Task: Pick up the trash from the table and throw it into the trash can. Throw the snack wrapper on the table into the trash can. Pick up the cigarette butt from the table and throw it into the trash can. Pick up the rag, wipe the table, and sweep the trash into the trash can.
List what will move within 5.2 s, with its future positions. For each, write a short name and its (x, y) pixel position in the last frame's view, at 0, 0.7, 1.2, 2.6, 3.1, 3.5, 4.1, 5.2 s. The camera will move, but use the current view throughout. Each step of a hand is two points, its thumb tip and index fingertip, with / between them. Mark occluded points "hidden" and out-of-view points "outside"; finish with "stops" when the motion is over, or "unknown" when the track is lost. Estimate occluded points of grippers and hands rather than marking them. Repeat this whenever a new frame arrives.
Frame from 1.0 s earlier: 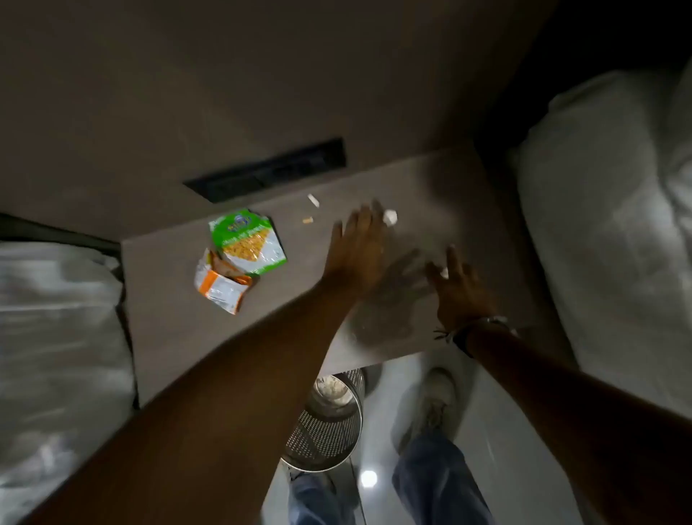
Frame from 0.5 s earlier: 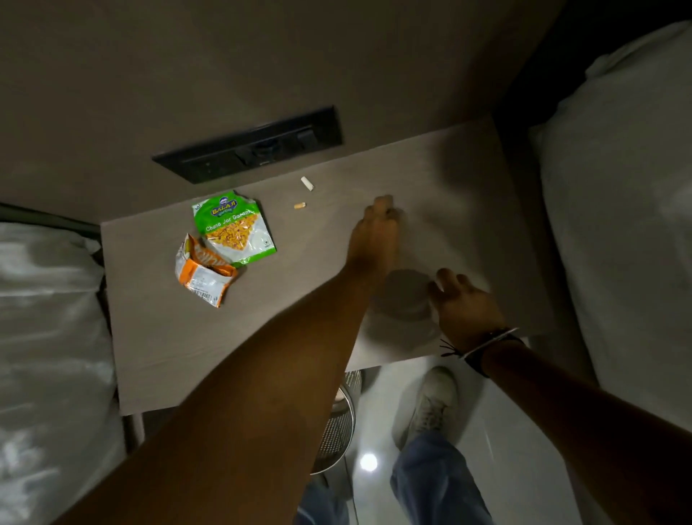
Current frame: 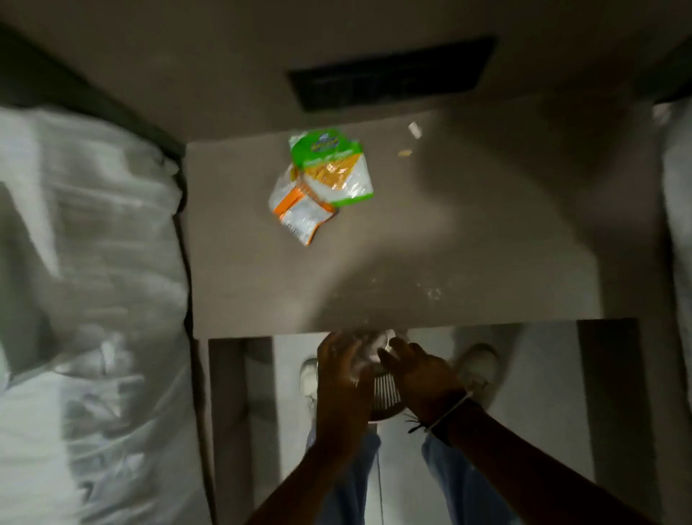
green snack wrapper: (332, 167) (331, 143) (361, 198) (367, 355) stops
orange and white snack wrapper: (301, 207) (320, 190) (318, 229) hidden hidden hidden (346, 347) (346, 347)
white cigarette butt: (414, 130) (414, 130) (414, 130) (414, 130) (410, 130) (395, 132) (369, 223) hidden
left hand: (374, 356)/(359, 336) (320, 209)/(288, 179) (305, 235)/(286, 216) (398, 158)/(395, 146) (405, 156)/(403, 149) (382, 202)/(371, 197) (356, 384)/(353, 388) outside
right hand: (398, 394)/(384, 359) (327, 165)/(367, 146) (377, 208)/(376, 212) (429, 140)/(429, 134) (417, 134)/(425, 129) (406, 136)/(419, 134) (373, 242)/(384, 248) outside

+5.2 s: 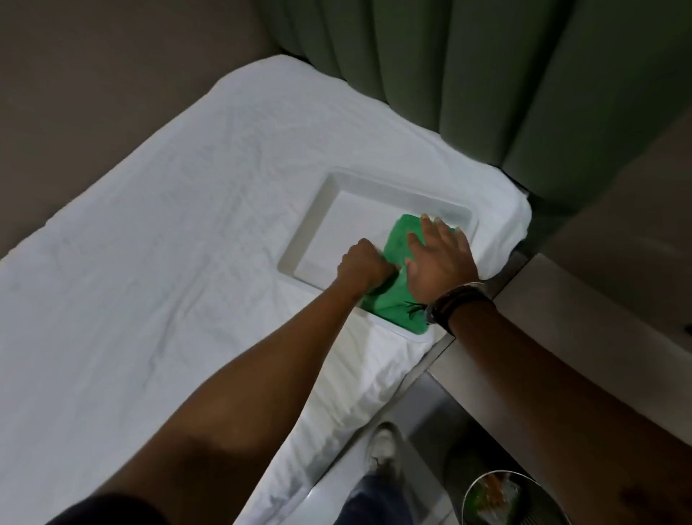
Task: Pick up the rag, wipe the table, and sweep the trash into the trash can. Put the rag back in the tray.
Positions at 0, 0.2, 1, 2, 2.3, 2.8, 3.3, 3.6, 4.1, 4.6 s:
green rag: (399, 276) (412, 268) outside (653, 508) (573, 420) outside outside outside (482, 288) (399, 256)
left hand: (396, 268)/(374, 269) (411, 258)/(396, 261) outside outside/(457, 522) (461, 516)/(454, 511) outside/(456, 521) (478, 516)/(469, 501) (555, 425)/(580, 481) (434, 293)/(440, 266) (376, 290)/(376, 288)
right hand: (411, 263)/(415, 233) (426, 251)/(434, 235) outside (615, 471)/(672, 484) (531, 424)/(541, 388) outside outside outside/(585, 515) (526, 270)/(483, 278) (434, 249)/(439, 239)

